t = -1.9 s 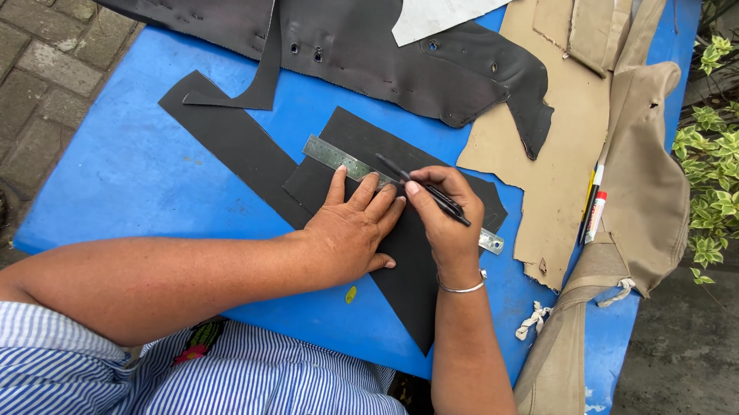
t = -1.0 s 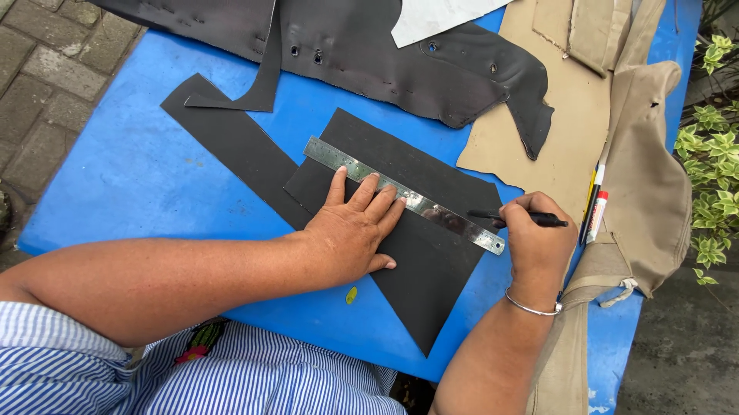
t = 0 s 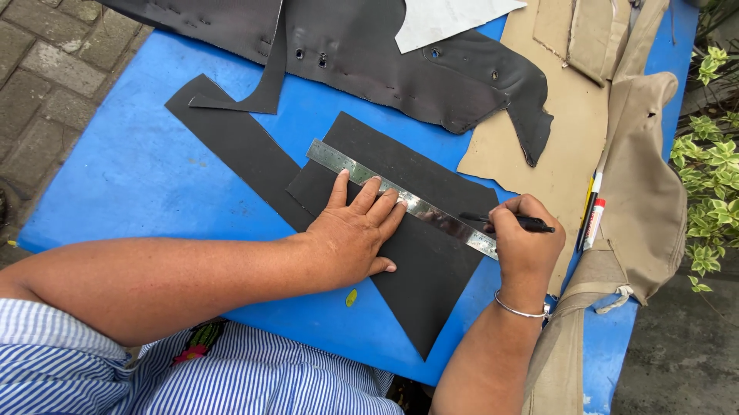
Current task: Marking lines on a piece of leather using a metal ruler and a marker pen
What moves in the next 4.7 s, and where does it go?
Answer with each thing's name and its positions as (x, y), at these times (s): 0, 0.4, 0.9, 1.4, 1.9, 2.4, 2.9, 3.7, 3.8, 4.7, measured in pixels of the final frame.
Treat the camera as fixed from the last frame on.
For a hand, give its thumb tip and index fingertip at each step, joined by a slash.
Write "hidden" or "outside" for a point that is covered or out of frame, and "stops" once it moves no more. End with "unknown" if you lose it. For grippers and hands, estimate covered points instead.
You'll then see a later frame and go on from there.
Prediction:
black marker pen: (508, 222) (469, 216) (460, 215) (457, 217) (457, 217) (424, 197) (436, 201) (485, 220) (490, 216) (471, 220)
right hand: (496, 215)/(491, 213) (451, 205)/(450, 204) (443, 205)/(444, 205) (442, 202)/(443, 204) (442, 203)/(444, 206) (411, 187)/(414, 182) (423, 193)/(425, 187) (469, 212)/(466, 212) (477, 207)/(475, 207) (456, 209)/(453, 209)

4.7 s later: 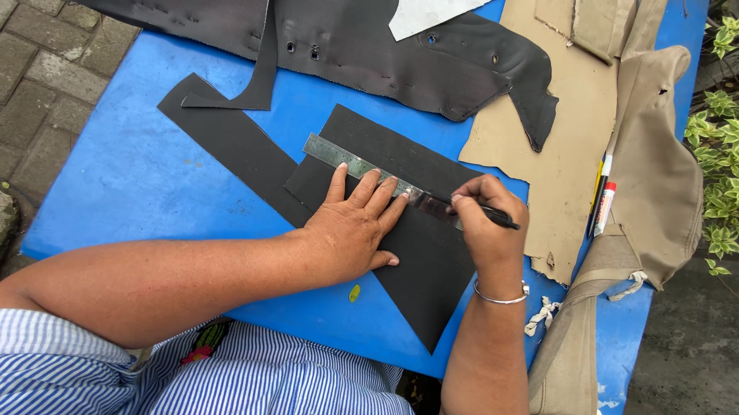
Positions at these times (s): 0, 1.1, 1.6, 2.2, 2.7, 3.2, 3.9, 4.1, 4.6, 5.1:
black marker pen: (472, 210) (482, 213) (472, 209) (487, 208) (484, 208) (488, 207) (432, 204) (466, 206) (458, 206) (454, 207)
right hand: (457, 199)/(454, 200) (462, 204)/(457, 203) (456, 198)/(452, 197) (474, 197)/(473, 197) (468, 197)/(468, 199) (473, 196)/(472, 197) (416, 191)/(419, 189) (448, 191)/(451, 193) (443, 189)/(446, 190) (437, 192)/(440, 195)

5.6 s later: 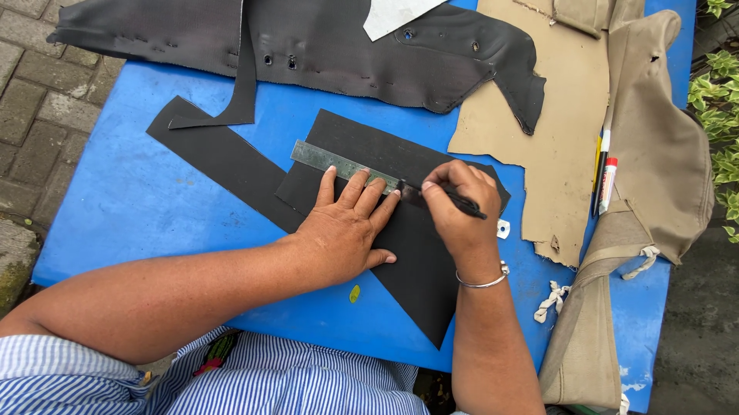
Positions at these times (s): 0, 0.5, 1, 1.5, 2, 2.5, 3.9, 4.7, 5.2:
black marker pen: (445, 198) (446, 199) (435, 200) (449, 200) (460, 200) (461, 200) (428, 204) (455, 200) (445, 203)
right hand: (426, 183)/(430, 185) (428, 186)/(430, 187) (415, 187)/(420, 188) (435, 187)/(437, 192) (444, 187)/(445, 192) (448, 188)/(449, 191) (412, 190)/(414, 197) (439, 183)/(440, 190) (430, 188)/(431, 192)

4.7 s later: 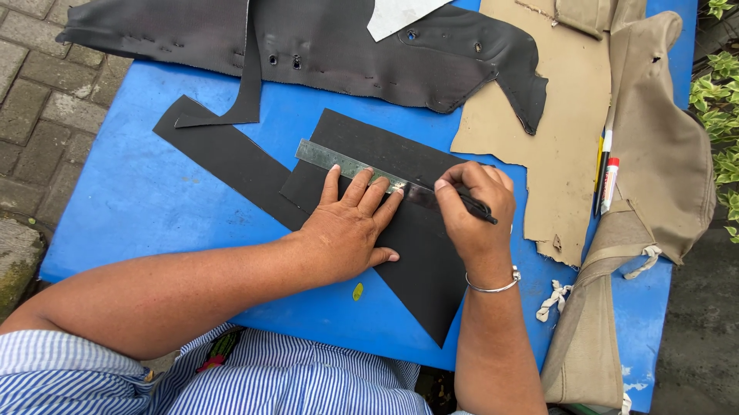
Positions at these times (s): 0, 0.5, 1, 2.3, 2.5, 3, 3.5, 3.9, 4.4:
black marker pen: (457, 199) (447, 202) (449, 202) (472, 197) (430, 190) (437, 184) (450, 183) (434, 174) (439, 180)
right hand: (442, 183)/(442, 189) (432, 188)/(433, 191) (435, 187)/(436, 192) (459, 183)/(460, 188) (413, 179)/(420, 171) (418, 171)/(423, 165) (433, 173)/(431, 174) (413, 166)/(414, 171) (419, 170)/(422, 174)

